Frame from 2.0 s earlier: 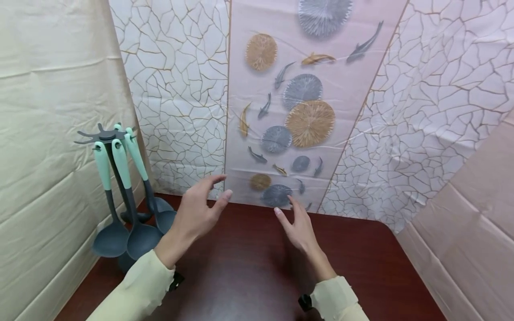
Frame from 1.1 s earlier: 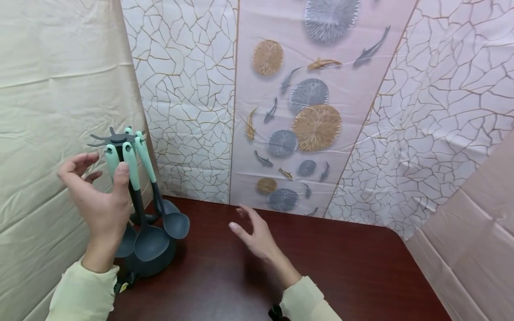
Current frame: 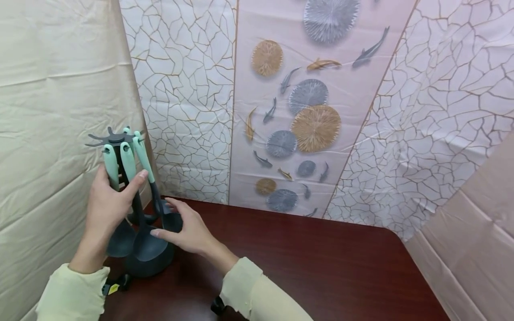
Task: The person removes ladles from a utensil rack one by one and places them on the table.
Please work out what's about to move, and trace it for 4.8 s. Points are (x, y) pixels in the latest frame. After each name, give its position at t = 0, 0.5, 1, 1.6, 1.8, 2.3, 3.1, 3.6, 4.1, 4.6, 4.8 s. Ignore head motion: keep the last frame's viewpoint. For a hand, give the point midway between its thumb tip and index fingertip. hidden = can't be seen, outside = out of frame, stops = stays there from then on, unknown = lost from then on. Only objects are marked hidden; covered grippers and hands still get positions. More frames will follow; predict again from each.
dark utensil rack with hanging utensils: (135, 205) (134, 204) (134, 204) (136, 204) (140, 206) (174, 202) (221, 200) (234, 201) (239, 202) stops
gray ladle with mint handle: (155, 191) (153, 189) (152, 189) (156, 190) (160, 190) (193, 189) (239, 189) (250, 191) (255, 193) stops
left hand: (139, 166) (140, 166) (140, 166) (146, 165) (150, 164) (186, 159) (237, 164) (251, 164) (258, 167) stops
right hand: (167, 212) (150, 209) (145, 211) (148, 209) (153, 209) (184, 205) (229, 203) (240, 204) (244, 206) stops

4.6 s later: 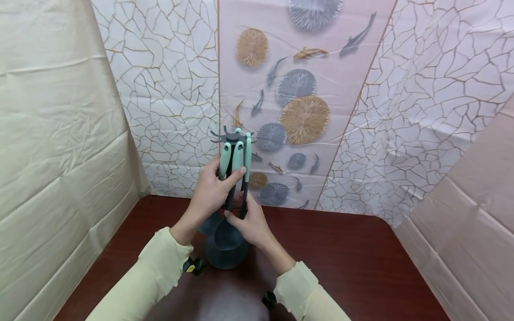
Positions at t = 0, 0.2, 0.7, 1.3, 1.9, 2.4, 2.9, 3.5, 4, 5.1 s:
left hand: (247, 162) (246, 163) (244, 163) (241, 176) (231, 180) (236, 182) (240, 184) stops
right hand: (235, 203) (235, 204) (239, 204) (248, 199) (262, 186) (260, 178) (258, 178) (255, 183) stops

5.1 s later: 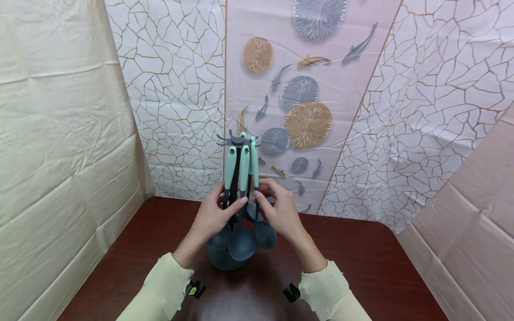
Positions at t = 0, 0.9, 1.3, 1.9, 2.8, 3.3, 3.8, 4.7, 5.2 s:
gray ladle with mint handle: (257, 194) (260, 194) (262, 193) (265, 193) (267, 193) (271, 193) (274, 195) (285, 198) (290, 199)
right hand: (260, 186) (262, 186) (264, 184) (266, 185) (269, 185) (273, 186) (276, 187) (287, 189) (292, 190)

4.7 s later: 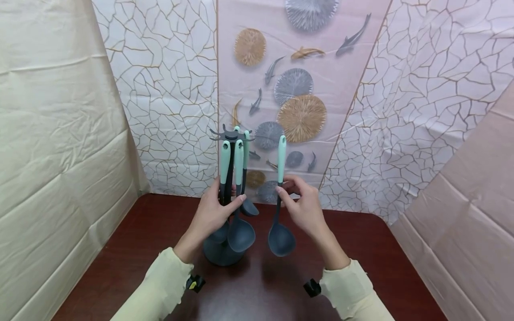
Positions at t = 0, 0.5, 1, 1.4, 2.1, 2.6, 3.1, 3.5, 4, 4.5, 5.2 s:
gray ladle with mint handle: (279, 193) (285, 194) (293, 194) (302, 196) (317, 196) (326, 199) (335, 204) (339, 208) (349, 216) (354, 224) (363, 230)
right hand: (282, 184) (286, 184) (295, 185) (304, 186) (320, 186) (328, 188) (336, 193) (341, 197) (349, 204) (355, 211) (364, 217)

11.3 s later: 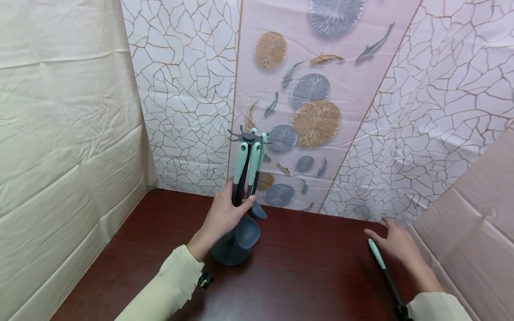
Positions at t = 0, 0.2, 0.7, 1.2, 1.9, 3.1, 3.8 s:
right hand: (379, 222) (374, 216) (368, 207) (359, 203) (343, 199) (325, 198) (311, 196)

